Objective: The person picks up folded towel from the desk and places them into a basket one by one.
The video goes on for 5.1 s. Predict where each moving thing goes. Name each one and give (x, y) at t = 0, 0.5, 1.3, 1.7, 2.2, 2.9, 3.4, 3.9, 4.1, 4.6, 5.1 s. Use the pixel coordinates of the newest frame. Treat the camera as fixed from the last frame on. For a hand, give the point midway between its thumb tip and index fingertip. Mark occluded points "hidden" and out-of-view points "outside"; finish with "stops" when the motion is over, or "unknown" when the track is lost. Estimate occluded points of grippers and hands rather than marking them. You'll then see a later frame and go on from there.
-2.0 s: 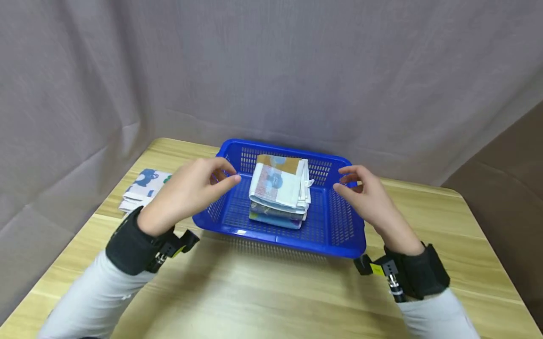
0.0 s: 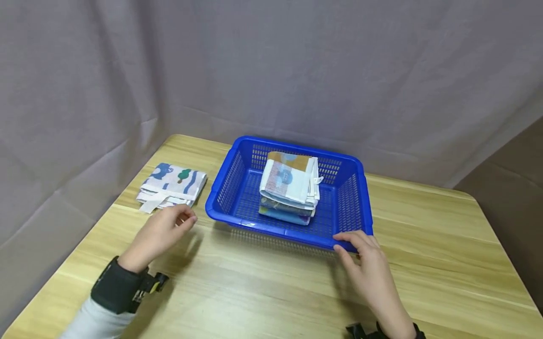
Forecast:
folded towel with blue bear and green tree: (172, 186) (172, 186) (177, 187) (177, 192) (176, 213) (181, 251) (200, 280) (218, 295) (228, 298) (266, 309) (280, 315)
left hand: (207, 218) (175, 179) (165, 178) (165, 187) (167, 205) (170, 238) (186, 263) (205, 281) (215, 286) (251, 298) (263, 297)

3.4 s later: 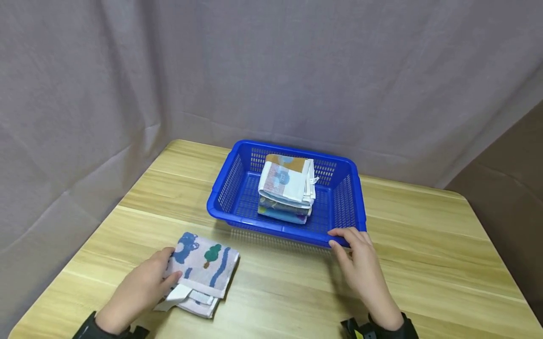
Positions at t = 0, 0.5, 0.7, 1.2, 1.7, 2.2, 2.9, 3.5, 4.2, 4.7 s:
folded towel with blue bear and green tree: (202, 272) (219, 287) (229, 290) (265, 301) (278, 307) (276, 306) (276, 308) (282, 303) (279, 302) (285, 255)
left hand: (188, 260) (206, 277) (216, 281) (251, 292) (262, 291) (247, 290) (257, 300) (263, 287) (258, 281) (260, 236)
right hand: (339, 236) (339, 237) (338, 237) (339, 236) (340, 234) (348, 275) (310, 303) (314, 292) (314, 290) (320, 246)

